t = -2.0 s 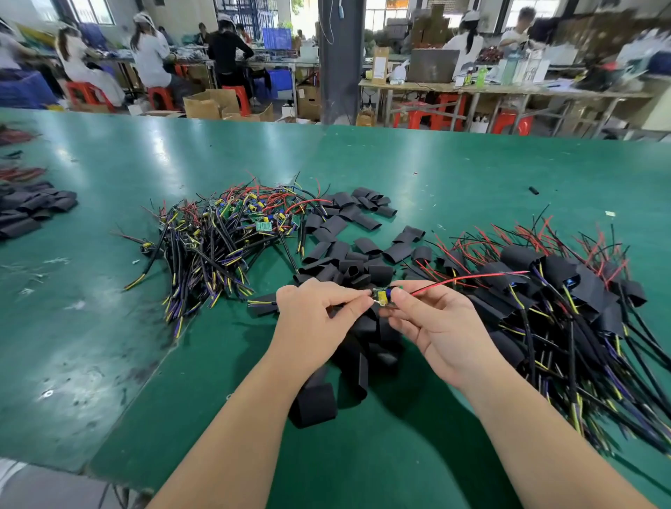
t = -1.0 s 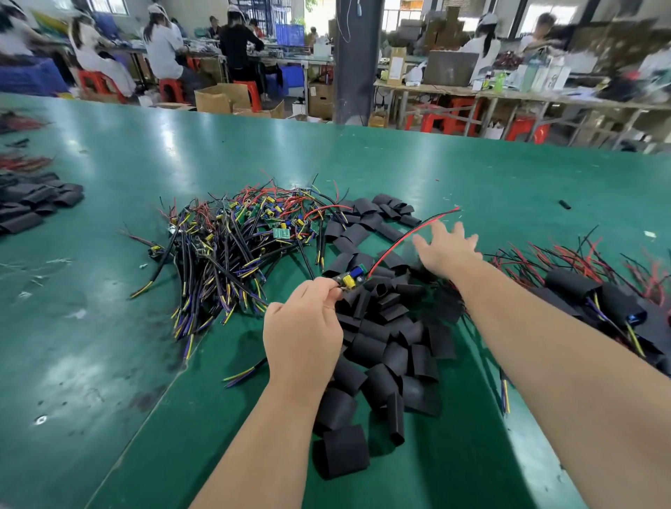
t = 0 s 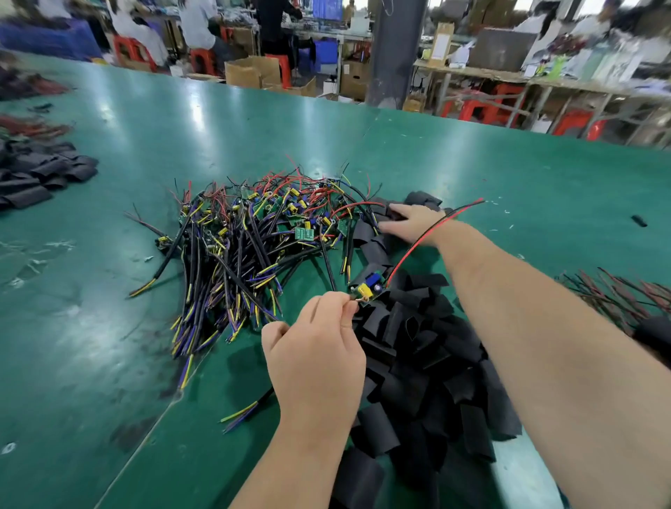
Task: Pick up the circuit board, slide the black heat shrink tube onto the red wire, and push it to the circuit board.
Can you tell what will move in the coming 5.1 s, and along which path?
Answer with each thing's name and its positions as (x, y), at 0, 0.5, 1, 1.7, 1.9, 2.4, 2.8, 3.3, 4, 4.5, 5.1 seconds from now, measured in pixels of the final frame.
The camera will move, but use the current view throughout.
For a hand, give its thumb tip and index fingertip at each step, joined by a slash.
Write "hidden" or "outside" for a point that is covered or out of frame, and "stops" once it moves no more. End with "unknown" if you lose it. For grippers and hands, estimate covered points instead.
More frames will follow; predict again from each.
small circuit board with wires: (369, 287) (363, 284) (377, 286) (395, 296) (394, 297) (394, 306) (401, 323) (410, 329) (441, 357) (441, 358) (450, 371)
black heat shrink tube: hidden hidden hidden hidden hidden (444, 374) (545, 346) (666, 328) (519, 366) (515, 376) (509, 384)
left hand: (340, 301)/(349, 311) (335, 301)/(348, 305) (342, 299)/(358, 304) (363, 304)/(375, 311) (362, 304)/(378, 314) (359, 311)/(375, 322) (363, 331)/(381, 334) (370, 335)/(386, 340) (409, 352)/(418, 355) (418, 357)/(427, 366) (427, 372)/(435, 383)
right hand: (376, 224)/(388, 210) (389, 277)/(377, 250) (425, 358)/(426, 346) (472, 354)/(532, 388) (474, 384)/(542, 415) (423, 377)/(427, 342) (511, 343)/(532, 320) outside/(656, 296) (523, 380)/(518, 329) (514, 395)/(511, 351) (502, 402)/(501, 359)

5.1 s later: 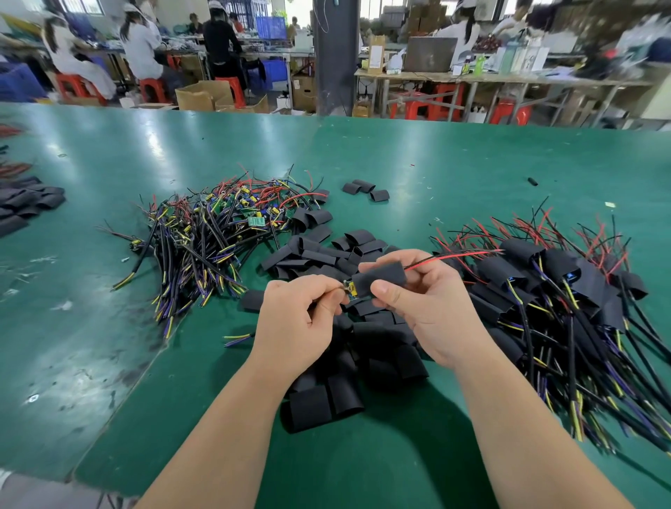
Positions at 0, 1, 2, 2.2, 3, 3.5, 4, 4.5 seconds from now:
black heat shrink tube: (379, 279) (366, 292) hidden hidden hidden hidden hidden hidden
small circuit board with wires: hidden hidden hidden hidden hidden (325, 278) (340, 295) (393, 268)
small circuit board with wires: hidden hidden hidden hidden (145, 152) (209, 195) (325, 292) (223, 215)
left hand: (335, 289)/(345, 297) (338, 295)/(344, 312) (246, 289)/(247, 269) (239, 262)/(229, 238) (147, 141)/(163, 148) (222, 177)/(234, 183) (338, 297)/(350, 259) (238, 226)/(254, 195)
right hand: (372, 289)/(375, 267) (352, 312)/(358, 276) (484, 254)/(488, 230) (443, 267)/(435, 248) (418, 279)/(406, 274) (341, 301)/(349, 299) (359, 282)/(364, 282) (371, 302)/(366, 259)

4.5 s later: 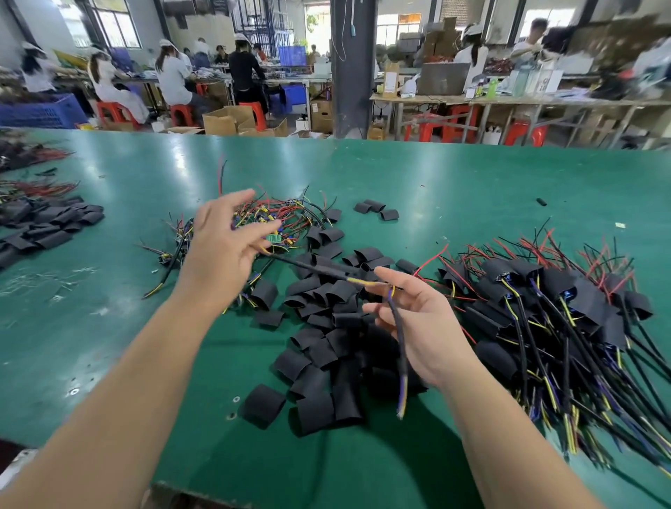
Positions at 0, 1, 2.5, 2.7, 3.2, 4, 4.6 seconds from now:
small circuit board with wires: (396, 283) (394, 276) (302, 283) (296, 285) (267, 267) (270, 269) (293, 278)
small circuit board with wires: (243, 233) (171, 292) stops
left hand: (256, 242)/(271, 215) (289, 340)/(301, 324) (284, 279)/(286, 277) (271, 280)/(276, 284) (247, 275)/(250, 283) (249, 277)/(253, 281) (271, 282)/(274, 288)
right hand: (376, 315)/(371, 274) (383, 306)/(370, 290) (366, 355)/(371, 324) (374, 329)/(380, 317) (355, 310)/(349, 303) (330, 284)/(335, 282) (450, 252)/(422, 249)

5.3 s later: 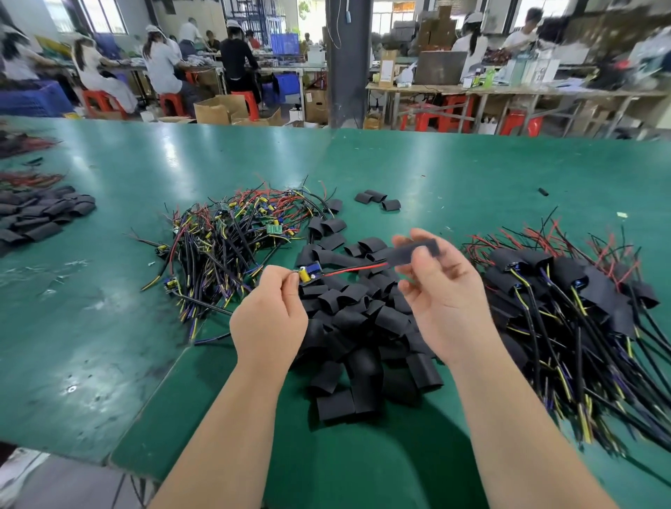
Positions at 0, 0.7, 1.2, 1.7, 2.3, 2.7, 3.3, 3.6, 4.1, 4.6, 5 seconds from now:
small circuit board with wires: (309, 273) (350, 282) (345, 285) (355, 289) (468, 219) hidden hidden hidden hidden hidden hidden
black heat shrink tube: (412, 252) (382, 270) (376, 275) (360, 287) (469, 215) hidden hidden hidden hidden hidden hidden
small circuit board with wires: (171, 284) (171, 284) (171, 284) (171, 284) (171, 284) (171, 284) (420, 226) (437, 245) (368, 282) (355, 272) (290, 248)
left hand: (285, 274)/(289, 285) (329, 284)/(327, 298) (327, 283)/(329, 299) (335, 291)/(334, 301) (270, 282)/(264, 273) (237, 295)/(240, 277) (328, 303)/(356, 287) (321, 312)/(351, 299) (327, 288)/(339, 264) (324, 280)/(334, 280) (261, 264)/(270, 265)
right hand: (415, 253)/(409, 236) (387, 269)/(377, 261) (377, 277)/(372, 263) (354, 295)/(356, 277) (463, 221)/(474, 224) (509, 249)/(523, 220) (409, 245)/(396, 248) (429, 244)/(409, 240) (351, 295)/(343, 267) (394, 252)/(365, 261) (458, 257)/(447, 248)

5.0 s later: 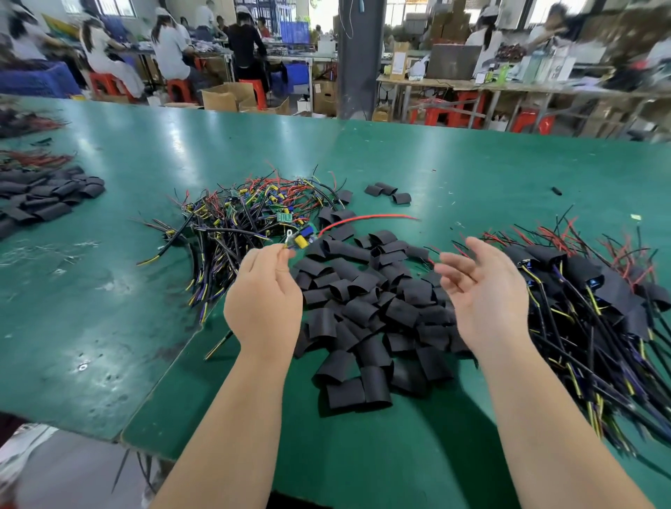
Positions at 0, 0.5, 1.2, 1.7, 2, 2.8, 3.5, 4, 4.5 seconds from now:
small circuit board with wires: (303, 237) (297, 237) (305, 238) (309, 241) (303, 238) (354, 261) (358, 265) (362, 268) (367, 274)
black heat shrink tube: hidden hidden (446, 239) (455, 229) (446, 231) (391, 254) (390, 254) (386, 259) (371, 272)
left hand: (274, 251)/(282, 253) (270, 253)/(281, 255) (274, 253)/(286, 258) (278, 256)/(290, 262) (273, 255)/(286, 258) (321, 268)/(333, 278) (329, 268)/(342, 284) (343, 271)/(350, 265) (352, 283)/(332, 270)
right hand: (473, 252)/(463, 243) (334, 270)/(349, 259) (444, 250)/(458, 242) (468, 239)/(453, 228) (461, 240)/(447, 231) (398, 264)/(394, 237) (396, 264)/(389, 244) (390, 256)/(392, 267) (364, 275)/(370, 245)

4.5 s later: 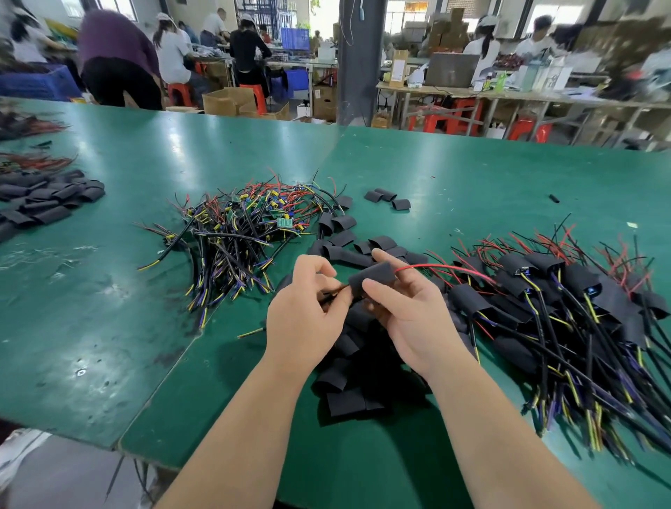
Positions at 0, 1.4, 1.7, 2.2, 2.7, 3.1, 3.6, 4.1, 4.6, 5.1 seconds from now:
black heat shrink tube: (371, 279) (539, 264) stops
small circuit board with wires: hidden hidden (309, 220) (319, 275) (306, 283) (285, 275) (319, 193) (303, 206) (319, 271) (325, 270)
left hand: (351, 290)/(331, 277) (274, 259)/(266, 272) (295, 225)/(298, 240) (329, 338)/(323, 339) (299, 294)/(282, 279) (290, 240)/(281, 204) (325, 197)/(351, 214) (292, 213)/(301, 237) (302, 268)/(303, 300) (309, 276)/(301, 282)
right hand: (363, 282)/(370, 251) (424, 297)/(416, 281) (420, 291)/(407, 283) (376, 280)/(357, 286) (314, 359)/(306, 346) (349, 326)/(338, 306) (387, 290)/(376, 264) (403, 295)/(392, 288) (370, 313)/(355, 295) (391, 276)/(393, 273)

